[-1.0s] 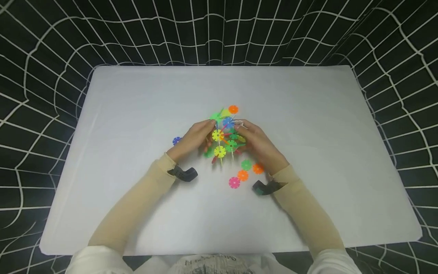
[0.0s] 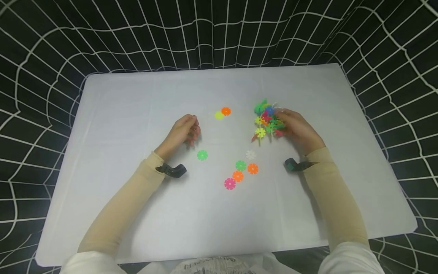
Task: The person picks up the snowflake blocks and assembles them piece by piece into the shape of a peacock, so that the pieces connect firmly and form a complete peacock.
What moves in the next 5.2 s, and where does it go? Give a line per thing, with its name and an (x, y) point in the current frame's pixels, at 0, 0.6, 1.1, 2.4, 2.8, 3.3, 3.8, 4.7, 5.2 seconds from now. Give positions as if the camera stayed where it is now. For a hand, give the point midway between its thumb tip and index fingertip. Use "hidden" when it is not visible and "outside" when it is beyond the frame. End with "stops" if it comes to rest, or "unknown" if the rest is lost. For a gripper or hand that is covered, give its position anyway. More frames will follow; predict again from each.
white snowflake block: hidden (191, 143) (191, 143) (191, 143) (190, 142) (187, 131) (196, 131) (198, 135) (200, 138)
green snowflake block: (203, 155) (203, 155) (203, 155) (200, 155) (202, 153) (206, 134) (205, 130) (205, 135) (206, 137)
left hand: (201, 121) (196, 122) (194, 122) (195, 142) (192, 143) (192, 135) (198, 133) (202, 137) (204, 138)
right hand: (279, 112) (285, 111) (285, 107) (206, 151) (209, 154) (210, 139) (210, 133) (210, 138) (211, 138)

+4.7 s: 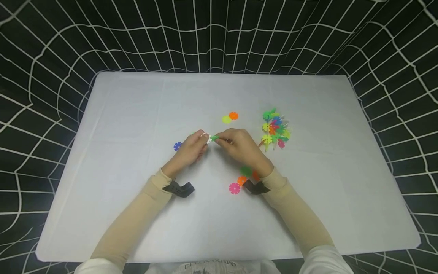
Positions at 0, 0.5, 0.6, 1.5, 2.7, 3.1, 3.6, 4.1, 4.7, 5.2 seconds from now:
white snowflake block: (207, 138) (210, 141) (208, 138) (205, 131) (205, 128) (206, 128) (205, 127) (206, 127) stops
green snowflake block: (214, 138) (215, 140) (214, 136) (213, 127) (210, 120) (209, 119) (209, 119) (209, 120) (210, 120) (210, 124)
green snowflake block: (246, 171) (246, 171) (246, 171) (245, 170) (214, 133) (213, 132) (215, 131) (213, 132) (212, 134) (211, 135)
left hand: (211, 140) (213, 140) (212, 138) (208, 134) (207, 135) (208, 134) (208, 131) (207, 135) stops
right hand: (219, 141) (220, 141) (220, 139) (250, 169) (220, 137) (220, 136) (221, 136) (220, 137) (219, 138) (217, 140)

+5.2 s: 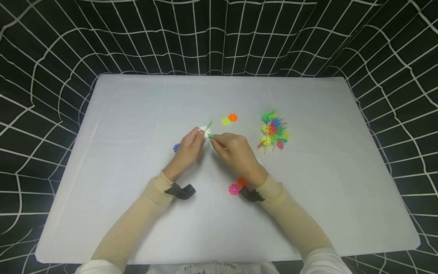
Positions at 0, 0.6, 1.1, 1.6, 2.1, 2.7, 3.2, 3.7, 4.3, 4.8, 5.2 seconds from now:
white snowflake block: (205, 132) (203, 130) (204, 131) (206, 133) (199, 130) (204, 134) (205, 135) (207, 136) (200, 129) stops
green snowflake block: (209, 125) (210, 127) (210, 129) (215, 132) (209, 127) (213, 131) (215, 133) (217, 133) (207, 126) stops
green snowflake block: (210, 136) (206, 139) (208, 140) (210, 143) (207, 140) (212, 143) (214, 145) (216, 146) (209, 138) stops
white snowflake block: hidden hidden hidden (256, 161) (248, 150) (226, 147) (222, 148) (224, 148) (217, 139) (217, 134) (217, 135)
orange snowflake block: (257, 178) (257, 178) (257, 178) (257, 178) (257, 178) (257, 178) (257, 178) (257, 178) (257, 178) (257, 176) (252, 164)
left hand: (208, 137) (206, 135) (209, 136) (211, 135) (208, 133) (213, 137) (215, 138) (217, 140) (209, 132) stops
right hand: (216, 141) (214, 146) (253, 159) (261, 162) (253, 152) (230, 148) (228, 149) (229, 148) (243, 157) (261, 175) (257, 165)

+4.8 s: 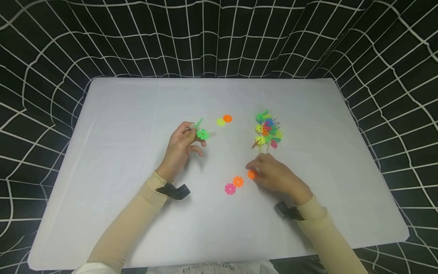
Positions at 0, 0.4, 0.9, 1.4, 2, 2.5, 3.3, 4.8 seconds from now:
multicolored snowflake block assembly: (268, 130) (268, 130) (268, 130) (268, 130) (268, 130) (263, 130) (259, 127) (243, 122)
white snowflake block: (192, 127) (194, 128) (197, 131) (200, 132) (203, 134) (198, 130) (194, 126) (217, 131)
green snowflake block: (198, 123) (201, 124) (203, 126) (206, 128) (209, 130) (204, 124) (201, 121) (228, 129)
green snowflake block: (203, 134) (204, 136) (207, 136) (210, 137) (212, 139) (204, 136) (201, 132) (219, 141)
orange snowflake block: (252, 174) (247, 163) (220, 141) (218, 141) (219, 143) (211, 141) (206, 138) (222, 149)
left hand: (202, 129) (202, 131) (209, 131) (211, 135) (214, 138) (207, 133) (202, 130) (224, 135)
right hand: (256, 174) (251, 164) (225, 144) (222, 145) (225, 143) (267, 125) (267, 129) (249, 128)

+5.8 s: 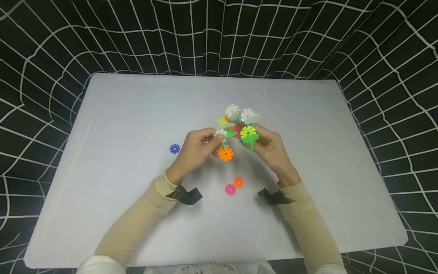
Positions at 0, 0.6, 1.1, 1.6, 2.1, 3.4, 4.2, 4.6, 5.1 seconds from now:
multicolored snowflake block assembly: (242, 127) (239, 126) (250, 124) (264, 124) (264, 125) (262, 127) (257, 131) stops
orange snowflake block: (226, 154) (227, 151) (248, 135) hidden hidden hidden hidden hidden hidden
left hand: (227, 141) (228, 137) (216, 124) (217, 126) (249, 130) (252, 130) (241, 128) (198, 127) (194, 133)
right hand: (246, 135) (244, 132) (257, 124) (271, 124) (269, 126) (265, 136) (256, 161) (246, 170) (244, 177)

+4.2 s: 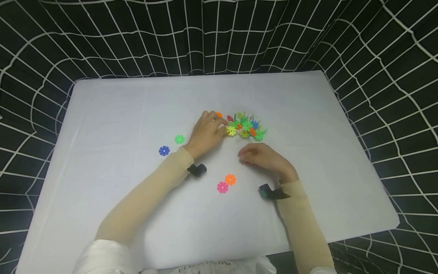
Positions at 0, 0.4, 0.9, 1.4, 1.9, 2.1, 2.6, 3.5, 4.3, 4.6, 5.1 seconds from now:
green snowflake block: (180, 139) (180, 139) (180, 139) (180, 139) (179, 140) (178, 141) (192, 136) (197, 138) (192, 132) (190, 131) (188, 132)
orange snowflake block: (231, 180) (231, 180) (229, 180) (228, 173) (221, 143) (210, 136) (206, 133) (205, 134) (200, 127) (197, 124) (197, 128)
pink snowflake block: (222, 187) (222, 187) (222, 187) (222, 187) (222, 187) (222, 187) (222, 187) (222, 187) (216, 178) (214, 172) (210, 159)
left hand: (228, 125) (185, 127) (181, 133) (186, 138) (185, 140) (183, 142) (194, 137) (201, 137) (195, 127) stops
right hand: (245, 157) (235, 167) (233, 174) (232, 173) (223, 146) (215, 138) (210, 136) (209, 138) (222, 178) (220, 172) (215, 158)

